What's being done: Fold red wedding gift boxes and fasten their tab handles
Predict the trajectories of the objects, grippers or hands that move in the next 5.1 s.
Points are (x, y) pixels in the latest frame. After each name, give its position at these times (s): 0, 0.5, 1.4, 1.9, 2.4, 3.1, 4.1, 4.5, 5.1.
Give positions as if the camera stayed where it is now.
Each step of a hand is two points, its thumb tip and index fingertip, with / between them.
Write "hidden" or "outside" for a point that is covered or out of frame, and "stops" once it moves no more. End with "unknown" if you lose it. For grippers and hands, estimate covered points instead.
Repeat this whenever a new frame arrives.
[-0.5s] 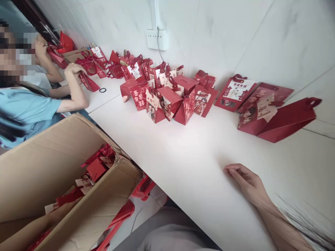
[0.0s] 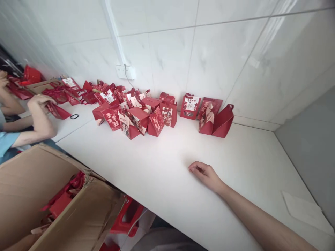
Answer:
plain red gift box with window and ribbon tab: (224, 122) (224, 122) (200, 152) (203, 154) (201, 138) (202, 141) (249, 130) (238, 127) (238, 127)
red floral gift box with Chinese characters: (155, 122) (155, 122) (155, 122) (155, 122) (155, 122) (155, 122) (158, 117) (157, 118) (203, 145)
right hand: (191, 167)/(190, 170) (225, 119)/(237, 112) (209, 142)/(203, 139) (217, 139)/(207, 136) (212, 146)/(213, 131) (208, 153)/(212, 133) (239, 140)/(264, 137) (231, 142)/(249, 134) (218, 142)/(211, 136)

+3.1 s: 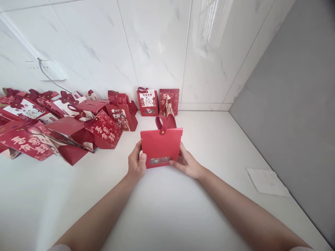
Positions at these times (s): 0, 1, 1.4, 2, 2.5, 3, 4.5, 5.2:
plain red gift box with window and ribbon tab: (161, 147) (206, 122) (195, 120) stops
red floral gift box with Chinese characters: (105, 130) (105, 129) (109, 129) (169, 149) (160, 144) (162, 142) (157, 151) (158, 152)
left hand: (144, 152)/(147, 139) (115, 138)/(89, 130) (112, 137)/(96, 133) (159, 162)/(155, 139) (149, 146)/(154, 143) (150, 146)/(155, 142) (151, 152)/(152, 139) (151, 153)/(151, 140)
right hand: (170, 161)/(172, 135) (200, 134)/(221, 125) (195, 137)/(208, 124) (180, 143)/(174, 136) (174, 151)/(169, 137) (176, 145)/(170, 135) (167, 164)/(169, 140) (168, 163)/(169, 139)

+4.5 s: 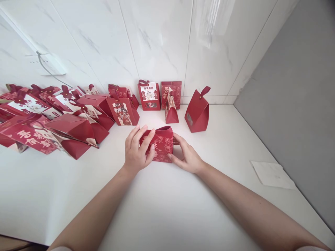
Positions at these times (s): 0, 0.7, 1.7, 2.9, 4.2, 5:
red floral gift box with Chinese characters: (159, 144) (159, 145) (164, 131) (156, 137) (169, 138) (171, 128)
left hand: (152, 145)/(154, 131) (153, 146)/(153, 132) (151, 138)/(155, 129) (152, 140)/(149, 128) (160, 149)/(162, 131) (165, 154)/(163, 131)
right hand: (169, 156)/(171, 133) (170, 155)/(171, 132) (177, 138)/(174, 126) (169, 157)/(170, 132) (172, 149)/(174, 133) (176, 148)/(172, 133)

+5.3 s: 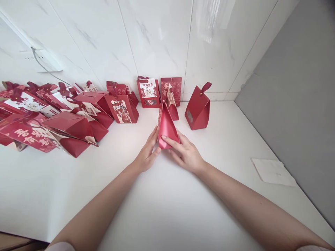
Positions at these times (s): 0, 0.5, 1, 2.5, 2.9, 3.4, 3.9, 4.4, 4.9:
red floral gift box with Chinese characters: (167, 128) (165, 128) (165, 129) (161, 124) (160, 128) (160, 127) (160, 127) (164, 128) (164, 128)
left hand: (160, 150)/(160, 128) (159, 147)/(157, 126) (160, 147)/(157, 127) (158, 141)/(150, 126) (147, 135)/(150, 126) (148, 135)/(149, 125) (149, 135)/(150, 127) (153, 138)/(159, 137) (153, 138)/(159, 135)
right hand: (173, 150)/(163, 136) (167, 158)/(158, 144) (168, 156)/(158, 144) (169, 156)/(160, 145) (172, 142)/(169, 128) (173, 140)/(168, 130) (176, 138)/(171, 132) (180, 134)/(182, 137) (180, 135)/(181, 137)

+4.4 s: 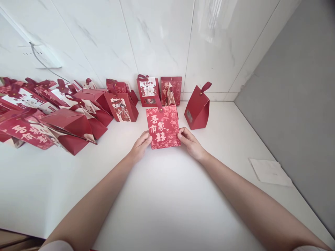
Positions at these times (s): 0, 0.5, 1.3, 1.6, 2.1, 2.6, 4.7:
red floral gift box with Chinese characters: (163, 127) (163, 127) (163, 134) (166, 135) (166, 134) (166, 133) (161, 141)
left hand: (152, 137)/(157, 136) (152, 137)/(158, 134) (144, 136)/(156, 134) (153, 140)/(151, 137) (153, 139)/(151, 137) (157, 143)/(153, 136) (157, 155)/(160, 138)
right hand: (178, 133)/(180, 136) (179, 134)/(180, 136) (173, 141)/(170, 136) (177, 134)/(177, 144) (172, 140)/(172, 140) (171, 141)/(173, 139) (169, 154)/(163, 146)

